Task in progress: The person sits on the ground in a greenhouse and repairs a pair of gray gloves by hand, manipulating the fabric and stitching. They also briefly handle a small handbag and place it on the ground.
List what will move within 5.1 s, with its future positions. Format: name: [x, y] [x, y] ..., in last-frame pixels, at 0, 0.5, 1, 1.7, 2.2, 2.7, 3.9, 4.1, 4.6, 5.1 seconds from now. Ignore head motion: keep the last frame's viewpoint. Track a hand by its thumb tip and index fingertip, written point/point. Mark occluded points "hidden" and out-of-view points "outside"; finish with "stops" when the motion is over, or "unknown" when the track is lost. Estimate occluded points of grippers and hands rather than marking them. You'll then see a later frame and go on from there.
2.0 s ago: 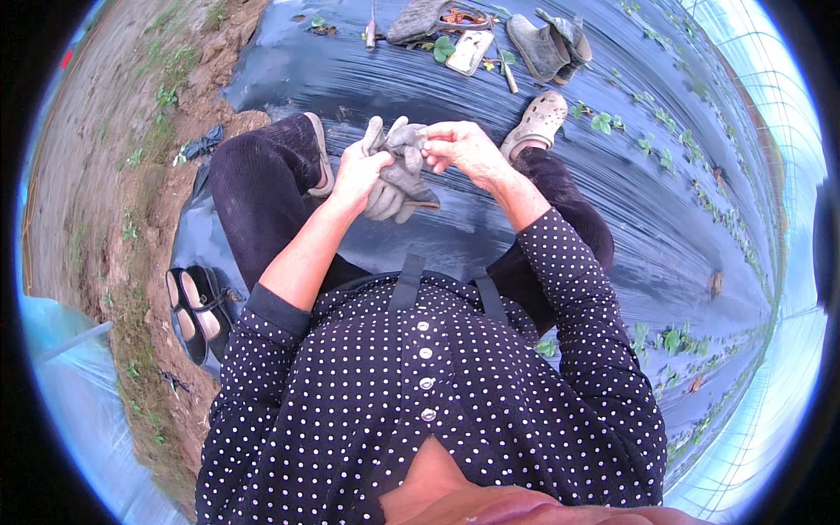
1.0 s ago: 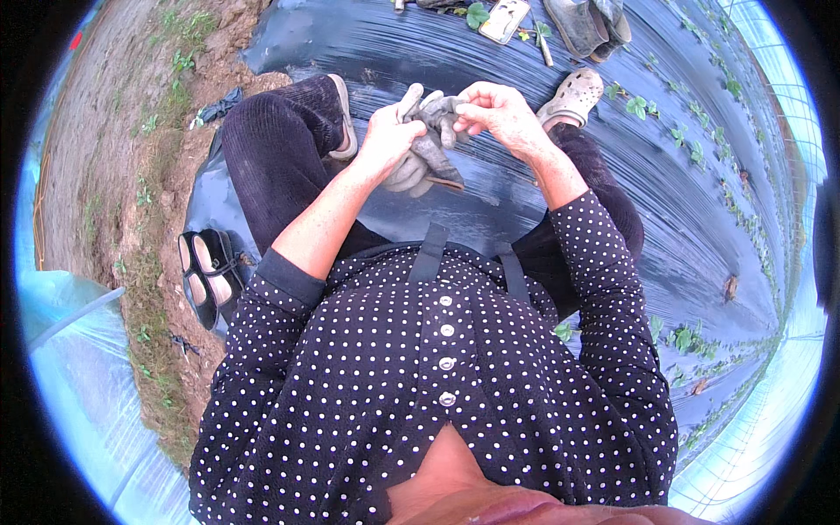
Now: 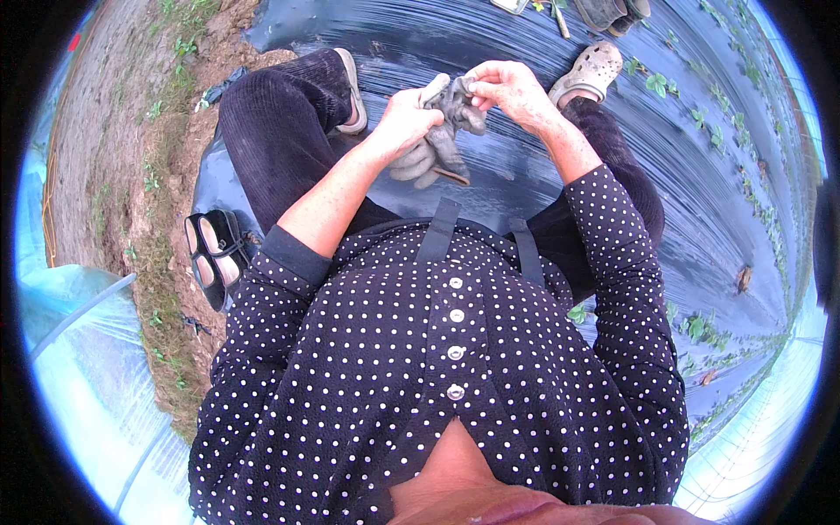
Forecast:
left hand: [439, 118]/[443, 109] [433, 112]/[438, 100] [435, 115]/[439, 106] [435, 109]/[444, 95] [434, 113]/[443, 99] [439, 109]/[446, 97] [443, 86]/[448, 85] [444, 89]/[447, 89] [453, 93]/[451, 95] [449, 96]/[451, 104]
right hand: [469, 85]/[468, 87] [468, 82]/[467, 87] [469, 75]/[467, 84] [464, 84]/[461, 73] [467, 84]/[464, 71] [456, 82]/[455, 70] [465, 88]/[457, 84] [461, 92]/[458, 86] [465, 92]/[461, 94] [467, 89]/[464, 96]

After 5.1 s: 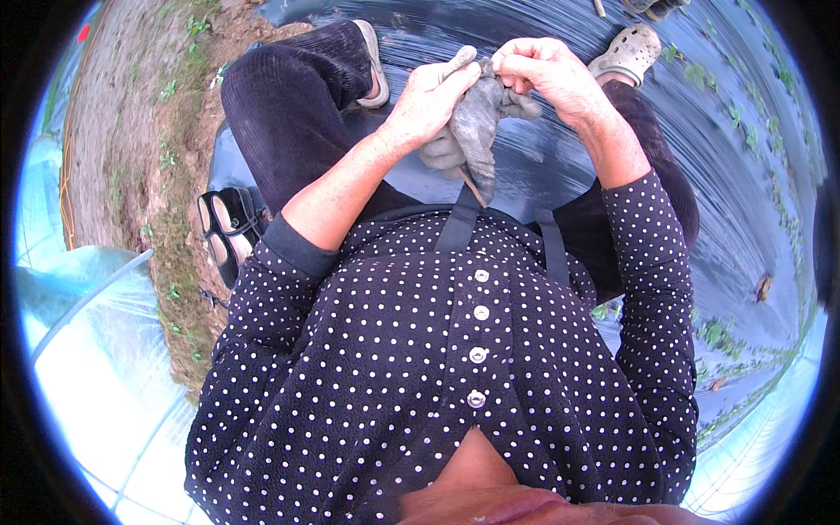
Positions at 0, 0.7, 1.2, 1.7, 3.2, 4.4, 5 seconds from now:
pair of gray work gloves: [474, 122] [471, 122] [466, 124] stops
left hand: [475, 71]/[477, 80] [475, 73]/[476, 74] [477, 68]/[475, 57] [478, 77]/[480, 65] [473, 67]/[471, 53] [468, 73]/[461, 72] [465, 71]/[460, 63]
right hand: [495, 64]/[492, 72] [490, 72]/[490, 77] [500, 68]/[495, 76] [496, 74]/[493, 77] [493, 63]/[485, 66] [475, 78]/[477, 74] [477, 73]/[476, 70]

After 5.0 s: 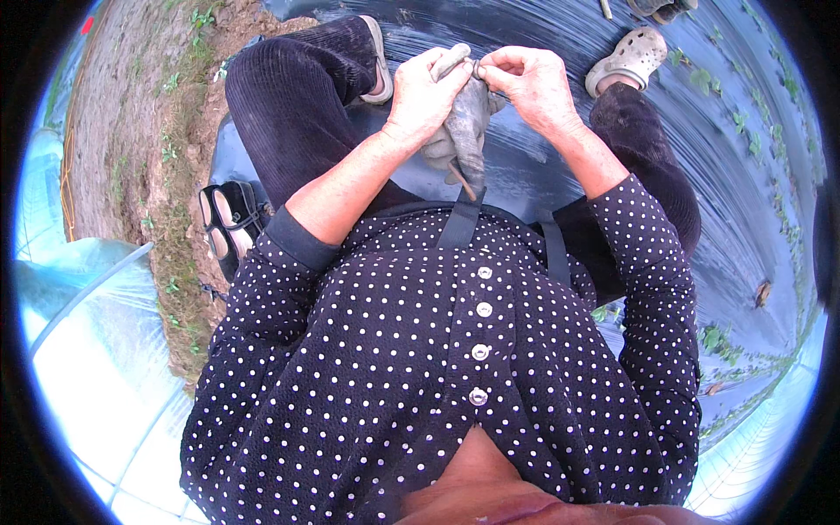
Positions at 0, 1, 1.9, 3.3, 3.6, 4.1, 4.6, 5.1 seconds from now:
pair of gray work gloves: [465, 125] [465, 126] [463, 121] [463, 127] [463, 125] [455, 137] [456, 130] [446, 129]
left hand: [471, 70]/[466, 62] [471, 72]/[469, 64] [477, 67]/[472, 57] [473, 74]/[468, 60] [467, 73]/[462, 57] [462, 80]/[451, 64] [456, 78]/[456, 74] [448, 75]/[447, 67]
right hand: [483, 72]/[481, 69] [484, 78]/[492, 74] [492, 70]/[492, 70] [485, 77]/[483, 83] [483, 76]/[482, 75] [472, 89]/[477, 89] [468, 83]/[469, 83] [461, 83]/[462, 80]

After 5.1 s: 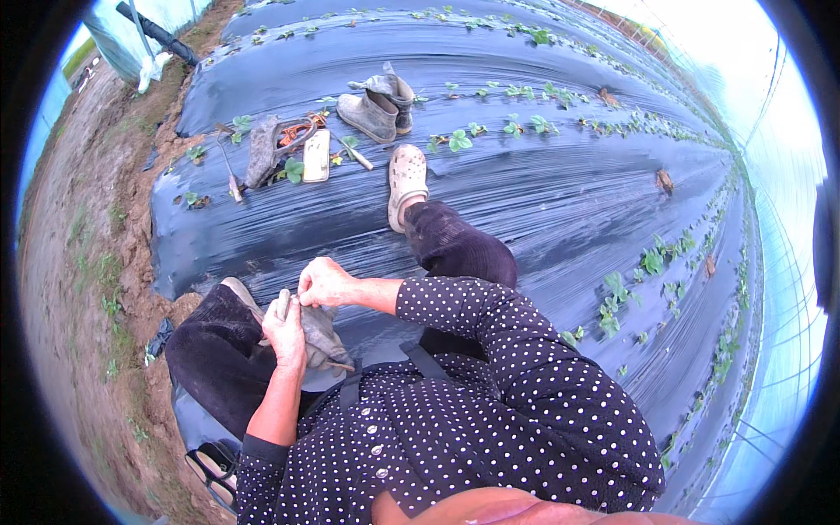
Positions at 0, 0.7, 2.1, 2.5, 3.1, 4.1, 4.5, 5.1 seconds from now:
left hand: [295, 299]/[292, 294] [286, 301]/[282, 293] [283, 303]/[284, 302] [282, 302]/[282, 300] [286, 304]/[286, 300] [309, 299]/[302, 288] [316, 293]/[315, 277] [311, 289]/[305, 283]
right hand: [305, 300]/[306, 297] [299, 305]/[299, 304] [290, 307]/[292, 305] [291, 307]/[293, 305] [294, 307]/[297, 305] [313, 293]/[316, 293] [324, 277]/[322, 280] [320, 272]/[319, 274]

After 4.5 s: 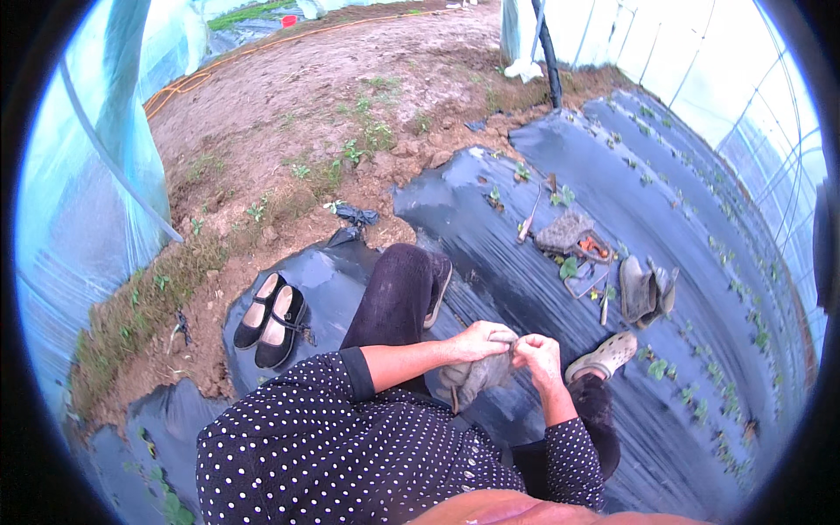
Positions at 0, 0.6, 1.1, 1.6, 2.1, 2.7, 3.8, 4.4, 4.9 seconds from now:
pair of gray work gloves: [478, 371] [470, 367] [474, 369] [471, 375] [458, 378] [481, 376] [485, 363] [484, 366] [487, 342]
left hand: [506, 348]/[515, 340] [502, 342]/[501, 334] [504, 343]/[502, 337] [499, 355]/[495, 352] [498, 351]/[492, 347] [505, 349]/[503, 342] [508, 341]/[512, 335] [509, 342]/[511, 333] [494, 304]/[497, 297]
right hand: [519, 347]/[515, 346] [521, 342]/[519, 342] [511, 343]/[511, 342] [504, 359]/[510, 359] [512, 350]/[517, 351] [536, 336]/[534, 337] [522, 337]/[521, 334] [569, 329]/[559, 332] [541, 330]/[508, 333]

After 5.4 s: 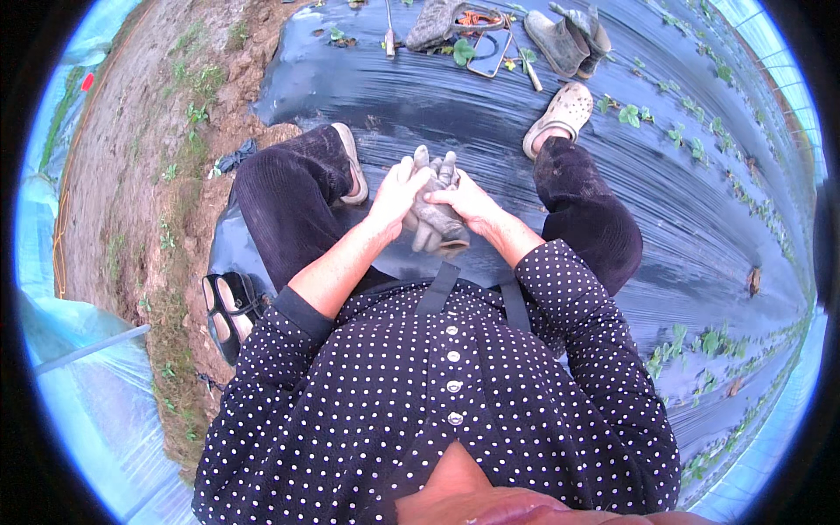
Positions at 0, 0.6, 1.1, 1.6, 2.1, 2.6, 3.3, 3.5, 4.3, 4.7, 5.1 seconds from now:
pair of gray work gloves: [434, 207] [460, 215] [443, 188] stops
small gray handbag: [434, 22] [434, 22] [434, 22] [422, 14] [398, 131] [422, 160] [417, 149] [423, 164] [435, 180] [432, 170] [427, 175]
left hand: [430, 171]/[419, 161] [450, 199]/[448, 182] [457, 211]/[458, 194] [451, 202]/[452, 188] [421, 150]/[396, 121] [395, 150]/[398, 148] [381, 140]/[389, 138] [395, 144]/[402, 141] [419, 175]/[410, 159] [407, 178]/[403, 170] [403, 180]/[399, 178]
right hand: [426, 196]/[428, 171] [452, 203]/[461, 175] [455, 79]/[456, 87] outside [420, 116]/[410, 105] [462, 152]/[452, 144] [455, 141]/[461, 109] [441, 173]/[436, 153] [449, 189]/[450, 181] [491, 98]/[490, 99] [489, 69]/[495, 81]

